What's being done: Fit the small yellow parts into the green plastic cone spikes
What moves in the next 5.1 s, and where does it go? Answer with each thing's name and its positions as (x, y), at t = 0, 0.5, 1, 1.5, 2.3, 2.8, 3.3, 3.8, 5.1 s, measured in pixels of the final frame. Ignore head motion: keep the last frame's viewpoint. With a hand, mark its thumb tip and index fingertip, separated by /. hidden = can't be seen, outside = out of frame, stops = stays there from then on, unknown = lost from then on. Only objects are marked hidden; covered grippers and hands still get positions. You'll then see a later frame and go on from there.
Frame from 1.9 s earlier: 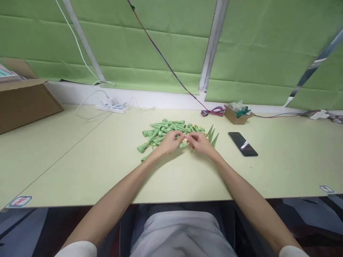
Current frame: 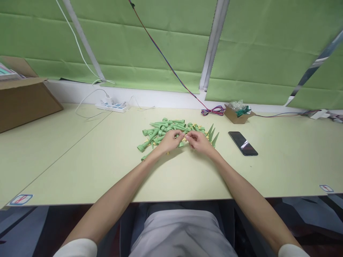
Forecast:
green plastic cone spike: (182, 143) (182, 144) (182, 143) (182, 143) (181, 144) (181, 144) (181, 145) (183, 129) (192, 136)
small yellow plastic pin: (185, 135) (185, 135) (185, 136) (185, 136) (185, 139) (185, 140) (185, 140) (190, 129) (193, 127)
left hand: (186, 134)/(181, 141) (186, 134)/(182, 141) (187, 133)/(181, 141) (186, 134)/(181, 141) (187, 137)/(184, 140) (187, 138)/(184, 141) (187, 138)/(183, 141) (186, 139)/(186, 143) (181, 139)/(187, 142)
right hand: (183, 137)/(188, 141) (184, 136)/(188, 141) (183, 138)/(187, 140) (183, 138)/(187, 141) (183, 137)/(188, 142) (183, 137)/(188, 142) (183, 137)/(189, 143) (189, 128)/(190, 136) (194, 127)/(192, 131)

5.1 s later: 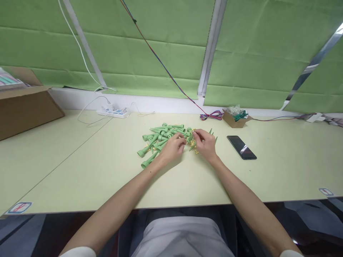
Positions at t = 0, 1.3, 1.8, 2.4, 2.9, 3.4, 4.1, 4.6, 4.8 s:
green plastic cone spike: (191, 141) (198, 142) (198, 143) hidden hidden hidden hidden hidden hidden
green plastic cone spike: hidden hidden hidden hidden hidden hidden (182, 134) (188, 136) (189, 138)
left hand: (181, 144)/(187, 147) (194, 158)/(201, 157) (194, 155)/(195, 161) (185, 147)/(182, 149) (182, 146)/(183, 153) (181, 147)/(182, 147) (178, 140)/(179, 143) (188, 146)/(182, 153) (190, 152)/(184, 155)
right hand: (193, 132)/(191, 135) (199, 129)/(196, 130) (198, 132)/(196, 133) (195, 137)/(195, 139) (187, 147)/(186, 150) (186, 149)/(186, 152) (186, 149)/(186, 151) (190, 131)/(190, 133) (189, 133)/(189, 133)

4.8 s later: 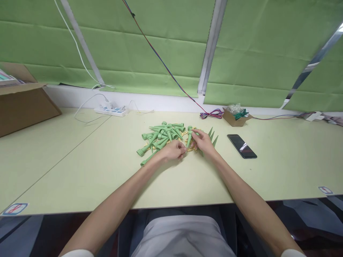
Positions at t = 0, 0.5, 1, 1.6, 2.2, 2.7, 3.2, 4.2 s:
green plastic cone spike: (189, 136) (186, 146) (185, 144) (178, 154) stops
left hand: (190, 151)/(184, 154) (188, 145)/(185, 139) (184, 144)/(187, 138) (178, 152)/(180, 145) (182, 152)/(180, 147) (182, 150)/(178, 149) (183, 150)/(179, 147) (171, 138)/(173, 139)
right hand: (189, 132)/(189, 131) (183, 137)/(183, 138) (187, 134)/(185, 138) (191, 145)/(188, 147) (190, 150)/(187, 147) (190, 150)/(187, 148) (190, 150)/(187, 149) (189, 146)/(184, 145)

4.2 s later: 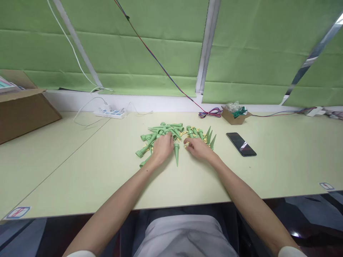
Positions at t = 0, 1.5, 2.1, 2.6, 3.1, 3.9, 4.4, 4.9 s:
small yellow plastic pin: (185, 145) (184, 140) (187, 137) (186, 140) (184, 142) stops
left hand: (170, 138)/(172, 139) (184, 140)/(184, 146) (178, 139)/(178, 142) (179, 144)/(178, 149) (180, 140)/(179, 143) stops
right hand: (189, 146)/(183, 145) (185, 139)/(186, 143) (188, 137)/(190, 142) (187, 138)/(189, 143) (185, 142)/(185, 146) stops

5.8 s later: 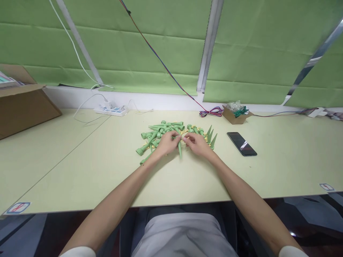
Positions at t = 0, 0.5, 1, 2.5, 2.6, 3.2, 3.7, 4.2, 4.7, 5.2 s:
green plastic cone spike: (180, 147) (177, 146) (178, 147) (182, 147) (183, 146) (184, 137) (184, 133) (187, 138) (186, 134) (186, 133)
small yellow plastic pin: (182, 137) (182, 138) (182, 141) (186, 136) (188, 136) (189, 132) stops
left hand: (182, 137)/(181, 140) (180, 135)/(179, 140) (182, 137)/(182, 141) (186, 135)/(186, 137) (187, 137)/(188, 136) (178, 125)/(177, 138) (183, 129)/(186, 143) (188, 132)/(188, 139) (189, 139)/(188, 138) (186, 139)/(186, 138)
right hand: (182, 138)/(184, 143) (182, 143)/(179, 139) (182, 142)/(184, 146) (185, 135)/(191, 143) (186, 134)/(191, 143) (188, 131)/(191, 139) stops

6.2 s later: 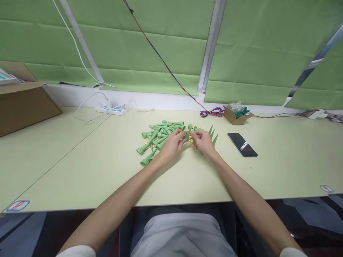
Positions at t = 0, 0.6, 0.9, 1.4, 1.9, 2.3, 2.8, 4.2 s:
left hand: (186, 138)/(189, 135) (189, 130)/(188, 147) (191, 133)/(188, 146) (190, 141)/(185, 142) (192, 138)/(187, 129) (186, 127)/(189, 143) (191, 133)/(191, 140) (186, 139)/(189, 133)

